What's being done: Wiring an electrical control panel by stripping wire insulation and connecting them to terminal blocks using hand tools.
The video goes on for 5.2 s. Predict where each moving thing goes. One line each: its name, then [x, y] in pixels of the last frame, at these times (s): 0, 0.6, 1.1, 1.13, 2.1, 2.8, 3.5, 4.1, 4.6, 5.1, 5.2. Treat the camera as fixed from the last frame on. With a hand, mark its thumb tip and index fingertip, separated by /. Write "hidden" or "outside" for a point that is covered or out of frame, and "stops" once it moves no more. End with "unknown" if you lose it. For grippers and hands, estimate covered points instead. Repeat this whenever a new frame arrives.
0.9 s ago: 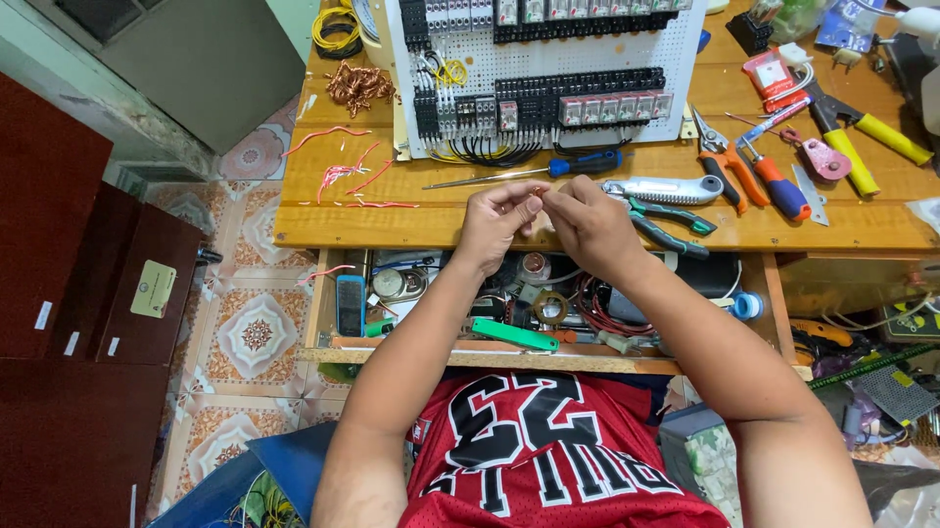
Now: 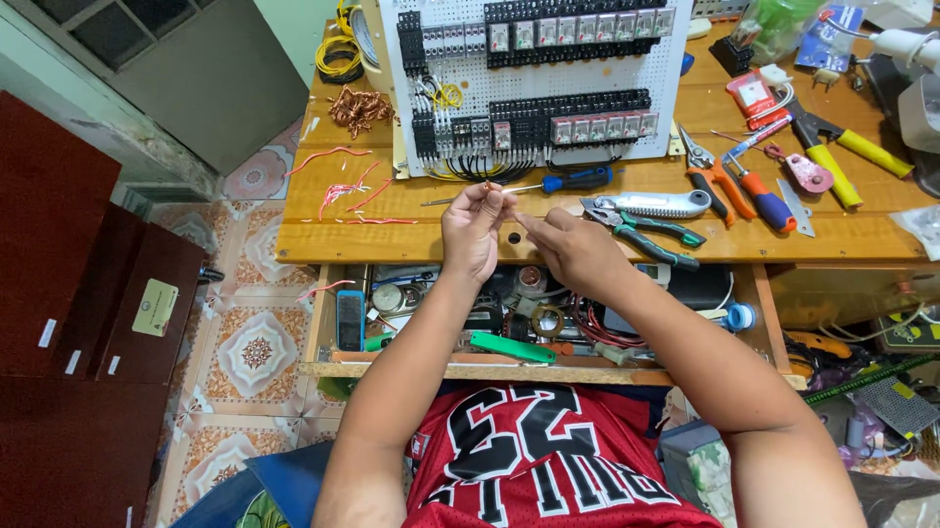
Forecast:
thin twisted copper wire: [499, 198] [540, 223] [544, 229] [545, 228] [550, 216] [538, 218] [519, 217] [503, 178] [522, 174] [608, 276] [562, 200]
left hand: [499, 191]/[496, 187] [539, 231]/[537, 220] [546, 245]/[546, 226] [546, 246]/[545, 226] [540, 215]/[547, 210] [524, 206]/[528, 202] [511, 196]/[514, 191] [488, 176]/[499, 174] [507, 187]/[511, 187] [582, 292]/[591, 295] [535, 219]/[542, 218]
right hand: [534, 238]/[522, 225] [546, 224]/[547, 217] [547, 230]/[545, 226] [548, 230]/[547, 228] [560, 204]/[556, 207] [559, 204]/[563, 204] [532, 247]/[530, 244] [528, 241]/[525, 239] [560, 258]/[552, 252] [613, 203]/[611, 197] [589, 247]/[585, 245]

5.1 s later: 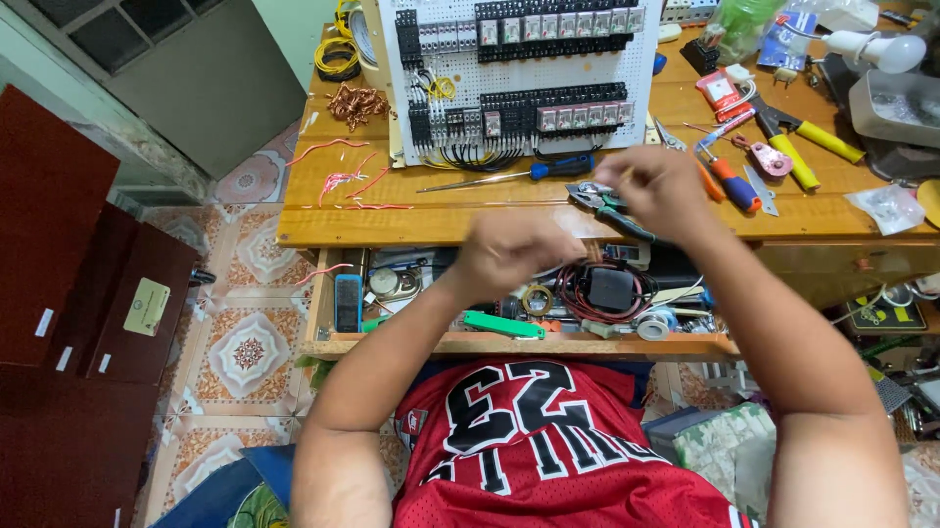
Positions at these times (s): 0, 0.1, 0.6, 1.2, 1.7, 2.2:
thin twisted copper wire: [593, 242] [550, 173] [604, 260] [496, 165] [514, 209] [551, 218]
left hand: [570, 250]/[578, 253] [526, 185]/[532, 185] [575, 301]/[583, 298] [476, 165]/[479, 158] [496, 219]/[502, 218] [517, 231]/[522, 233]
right hand: [597, 179]/[594, 173] [576, 221]/[572, 219] [614, 167]/[615, 174] [582, 242]/[595, 235] [554, 176]/[561, 169] [583, 196]/[574, 200]

